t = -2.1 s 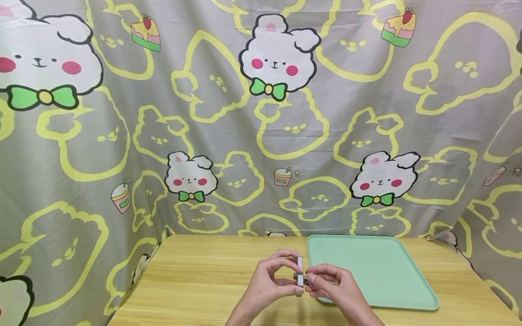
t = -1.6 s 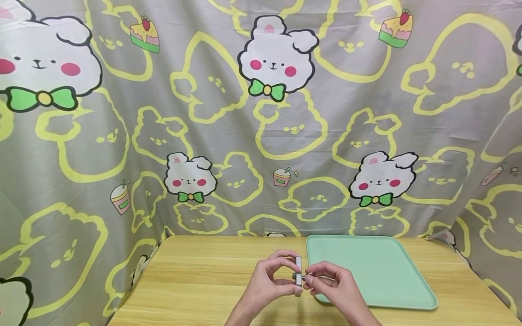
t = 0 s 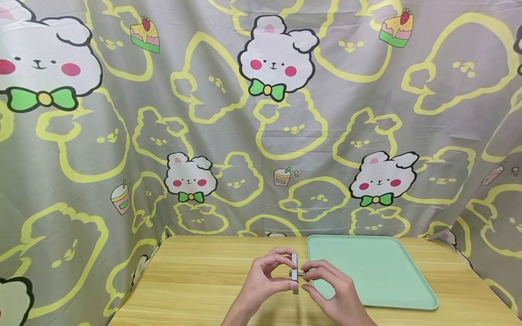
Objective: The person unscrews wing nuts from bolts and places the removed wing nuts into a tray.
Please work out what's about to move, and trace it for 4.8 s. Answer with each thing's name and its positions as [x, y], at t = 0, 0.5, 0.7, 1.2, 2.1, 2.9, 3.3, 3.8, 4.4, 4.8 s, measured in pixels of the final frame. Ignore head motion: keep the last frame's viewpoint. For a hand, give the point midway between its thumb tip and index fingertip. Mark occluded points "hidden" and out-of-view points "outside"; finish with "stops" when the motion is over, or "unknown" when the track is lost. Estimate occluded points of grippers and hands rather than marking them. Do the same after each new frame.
right hand: [303, 286] [306, 273] [307, 272] [307, 276] [306, 279] [304, 284] [306, 288] [306, 279] [310, 270] [308, 272]

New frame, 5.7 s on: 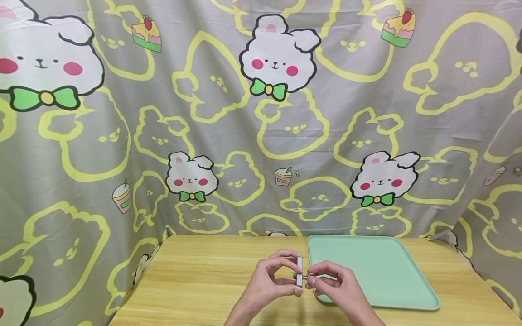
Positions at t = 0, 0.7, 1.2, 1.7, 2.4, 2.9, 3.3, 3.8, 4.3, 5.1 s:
right hand: [309, 278] [307, 283] [307, 289] [307, 276] [309, 272] [308, 277] [308, 277] [306, 283] [306, 288] [312, 267]

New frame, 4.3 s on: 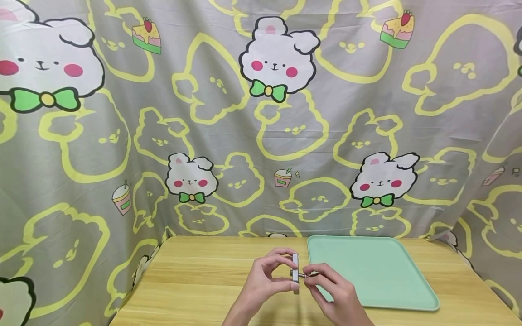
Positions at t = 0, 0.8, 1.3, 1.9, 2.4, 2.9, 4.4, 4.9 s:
right hand: [306, 289] [312, 267] [310, 276] [308, 279] [306, 284] [307, 289] [308, 277] [307, 279]

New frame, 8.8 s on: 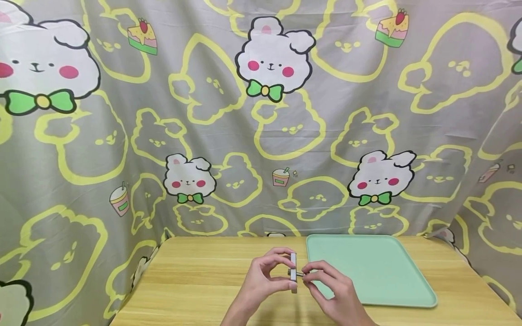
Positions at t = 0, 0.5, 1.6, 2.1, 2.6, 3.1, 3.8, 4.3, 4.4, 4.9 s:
right hand: [304, 285] [308, 270] [307, 278] [306, 279] [304, 283] [304, 285] [309, 268] [307, 272] stops

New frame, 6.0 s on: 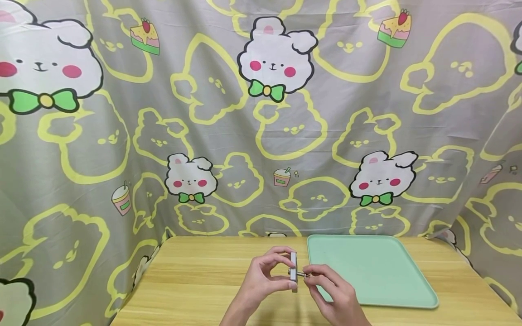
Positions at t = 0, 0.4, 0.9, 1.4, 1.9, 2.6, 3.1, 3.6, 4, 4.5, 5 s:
right hand: [306, 288] [306, 278] [309, 272] [308, 274] [308, 277] [307, 287] [305, 284] [309, 271] [307, 276] stops

